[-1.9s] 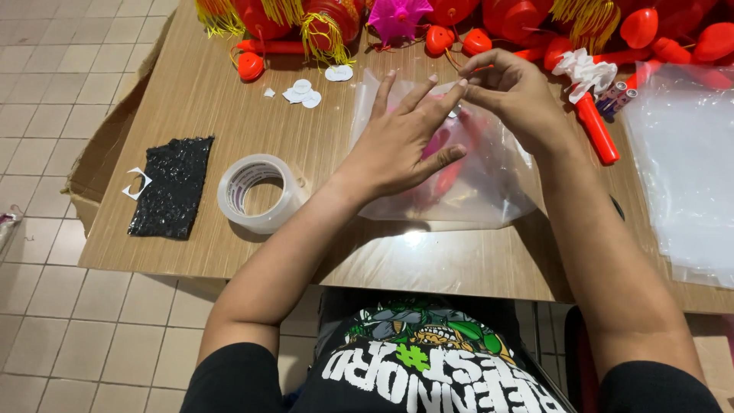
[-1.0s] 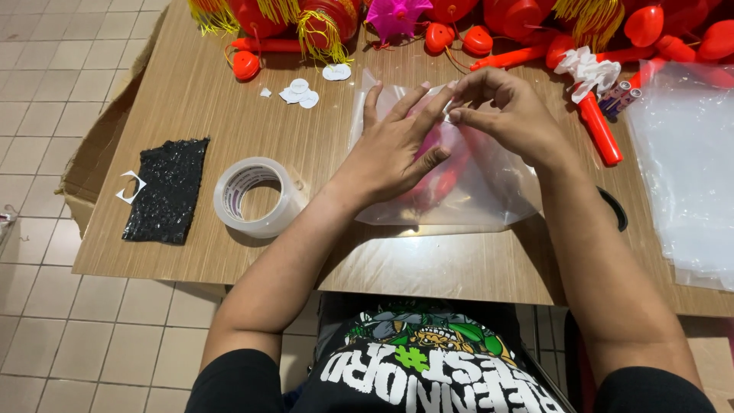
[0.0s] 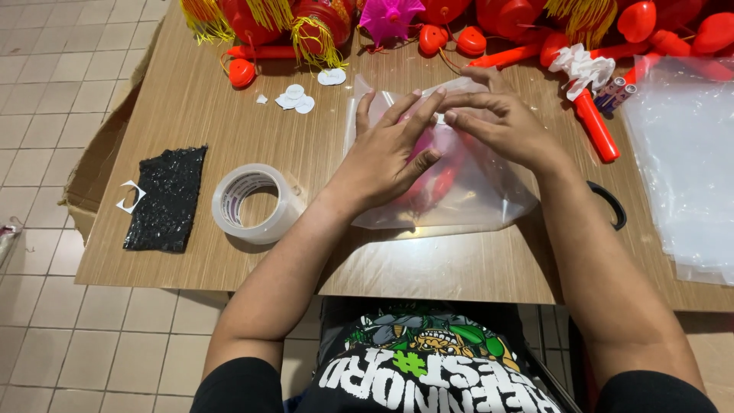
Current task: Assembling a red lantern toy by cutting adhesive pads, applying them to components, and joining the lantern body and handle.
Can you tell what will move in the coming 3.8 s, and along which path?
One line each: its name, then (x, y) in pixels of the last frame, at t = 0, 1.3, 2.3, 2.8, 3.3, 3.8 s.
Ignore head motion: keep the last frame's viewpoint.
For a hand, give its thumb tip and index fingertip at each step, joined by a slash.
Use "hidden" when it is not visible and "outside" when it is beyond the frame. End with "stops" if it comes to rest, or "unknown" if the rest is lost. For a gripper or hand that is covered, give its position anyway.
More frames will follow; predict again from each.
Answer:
clear bag packed with pink and red toy: (442, 161) (440, 155) (475, 171) outside outside outside
left hand: (442, 154)/(443, 94) (388, 153)/(347, 108) (421, 153)/(421, 146) (669, 233)/(666, 198) (601, 205)/(601, 197) (589, 199)/(593, 194)
right hand: (449, 120)/(441, 109) (497, 148)/(517, 119) (535, 158)/(531, 166) outside outside outside

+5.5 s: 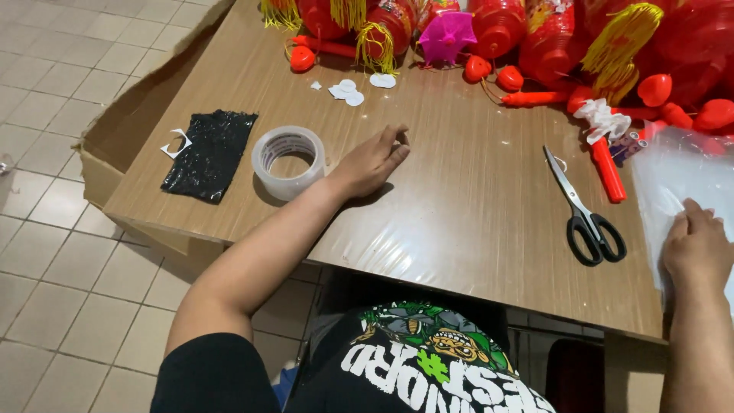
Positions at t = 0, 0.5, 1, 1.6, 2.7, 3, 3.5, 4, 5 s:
empty clear plastic bag: (688, 195) hidden hidden (433, 221) (452, 188) stops
left hand: (407, 148)/(406, 132) (389, 124)/(390, 114) (390, 129)/(393, 120) (374, 116)/(387, 115) (441, 152)/(438, 121) (457, 201)/(461, 161) (438, 281)/(463, 252) (515, 273)/(541, 257) (465, 151)/(464, 121)

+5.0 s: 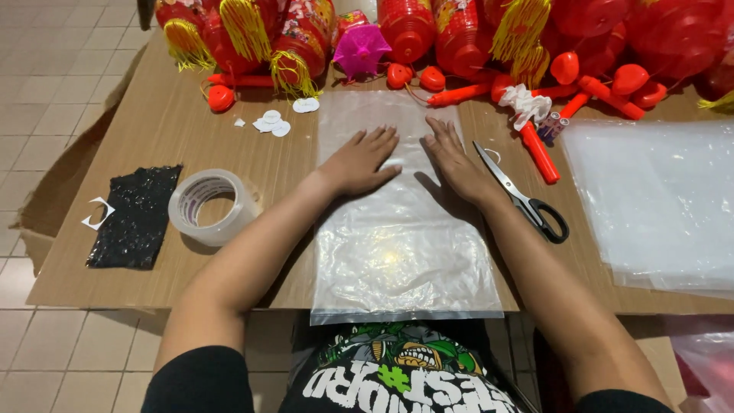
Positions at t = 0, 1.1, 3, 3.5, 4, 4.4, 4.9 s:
red floral lantern body: hidden hidden hidden hidden (330, 25) (345, 60) (366, 106)
red tube lantern handle: hidden hidden hidden hidden (432, 90) (460, 142) (438, 146)
small red handle cap on wire: hidden hidden hidden hidden hidden (461, 107) (432, 102)
left hand: (402, 170)/(399, 140) (376, 171)/(373, 143) unknown
right hand: (427, 137)/(427, 117) (399, 169)/(410, 143) (401, 169)/(410, 141) (401, 168)/(411, 141) (428, 136)/(468, 93) (440, 136)/(443, 135) (439, 138)/(426, 130)

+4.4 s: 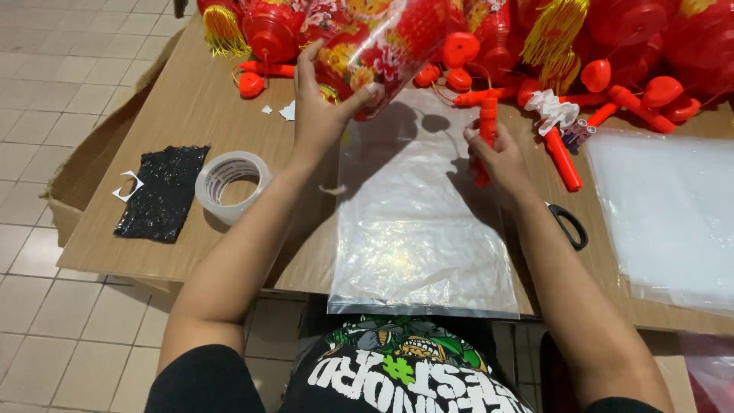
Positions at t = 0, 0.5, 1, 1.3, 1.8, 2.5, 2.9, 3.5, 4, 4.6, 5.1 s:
red floral lantern body: (384, 48) (399, 96) (391, 86) (362, 89) stops
red tube lantern handle: (485, 140) (463, 143) (450, 151) (430, 181) (416, 168) (415, 162) (410, 161) (408, 160) (405, 159) (410, 168) (409, 168)
small red handle cap on wire: (490, 104) (460, 99) (433, 115) (408, 149) (395, 148) (381, 134) (382, 134) (380, 136) (373, 136) (392, 139) (382, 139)
left hand: (372, 88)/(324, 43) (396, 140)/(358, 83) (399, 142)/(391, 107) (419, 156)/(428, 143) (414, 147)/(416, 148) (394, 132)/(401, 136) (398, 134)/(402, 139) (400, 136)/(397, 143) (398, 127)/(389, 138) (386, 126)/(403, 133) (395, 132)/(389, 143)
right hand: (466, 132)/(469, 132) (465, 135)/(452, 126) (453, 145)/(439, 131) (428, 175)/(407, 179) (408, 175)/(403, 164) (415, 178)/(422, 169) (411, 178)/(414, 181) (409, 180)/(412, 178) (406, 172)/(412, 167) (407, 175)/(403, 184) (407, 187)/(409, 177)

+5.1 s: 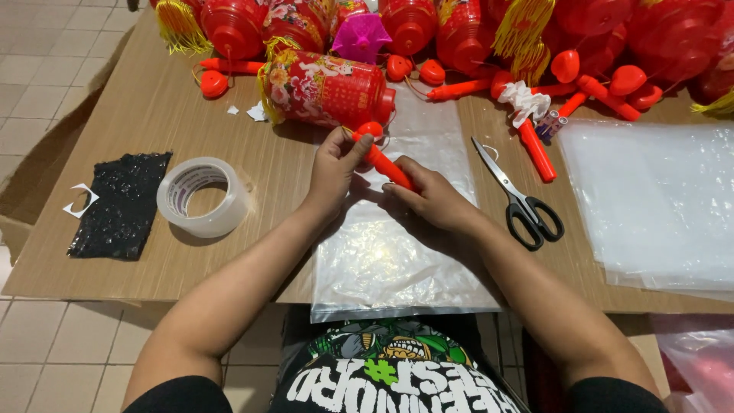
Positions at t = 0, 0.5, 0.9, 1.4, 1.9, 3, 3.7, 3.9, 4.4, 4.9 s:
red floral lantern body: (327, 91) (327, 91) (327, 91) (327, 91) (327, 91) (307, 97) (336, 95) (362, 100) (411, 104) (412, 103)
red tube lantern handle: (388, 168) (505, 118) (503, 124) (504, 122) (529, 105) (394, 107) (426, 109) (448, 108) (487, 105) (488, 107)
small red handle cap on wire: (358, 138) (401, 179) (405, 203) stops
left hand: (370, 131)/(365, 143) (406, 181)/(393, 185) (410, 183)/(400, 193) (403, 166)/(398, 183) (387, 150)/(389, 159) (220, 95)/(220, 96) (249, 65)/(253, 74) (263, 60)/(276, 69) (287, 105)/(293, 102) (300, 99)/(299, 90)
right hand: (386, 188)/(388, 176) (493, 148)/(499, 130) (495, 151)/(499, 141) (497, 149)/(504, 137) (487, 129)/(503, 127) (369, 120)/(384, 88) (418, 123)/(422, 129) (441, 124)/(444, 120) (479, 122)/(479, 108) (479, 122)/(482, 113)

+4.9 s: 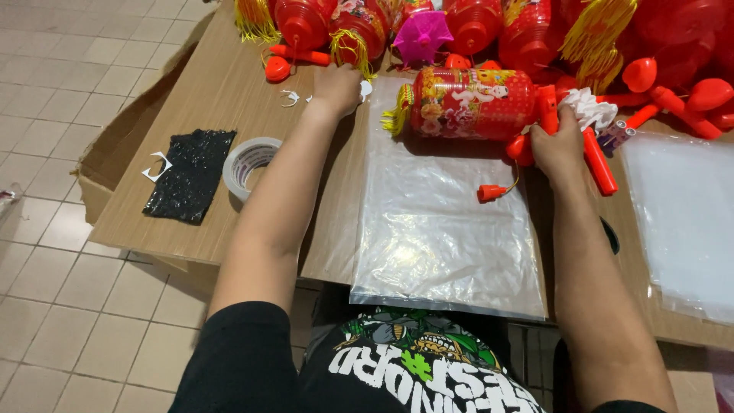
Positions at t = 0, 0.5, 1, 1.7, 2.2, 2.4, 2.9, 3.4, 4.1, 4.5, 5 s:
red tube lantern handle: (548, 112) (507, 115) (432, 165) stops
small bunch of white round adhesive pads: (365, 88) (365, 93) (367, 64) (446, 124) (448, 121) (443, 117) (437, 122) (430, 121) (438, 127) (436, 124) (405, 85)
left hand: (357, 93)/(357, 84) (366, 100)/(361, 84) (369, 58)/(362, 56) (436, 107)/(436, 109) (444, 131)/(438, 129) (431, 115)/(425, 113) (439, 126)/(426, 121) (431, 124)/(426, 110) (437, 128)/(442, 103) (435, 124)/(436, 121) (398, 86)/(399, 84)
right hand: (537, 128)/(541, 119) (489, 123)/(499, 110) (436, 174)/(438, 159) (437, 138)/(441, 132) (441, 133)/(447, 124) (444, 135)/(453, 129) (439, 150)/(449, 148) (468, 121)/(479, 111) (451, 133)/(456, 121) (433, 153)/(451, 111) (438, 148)/(458, 100)

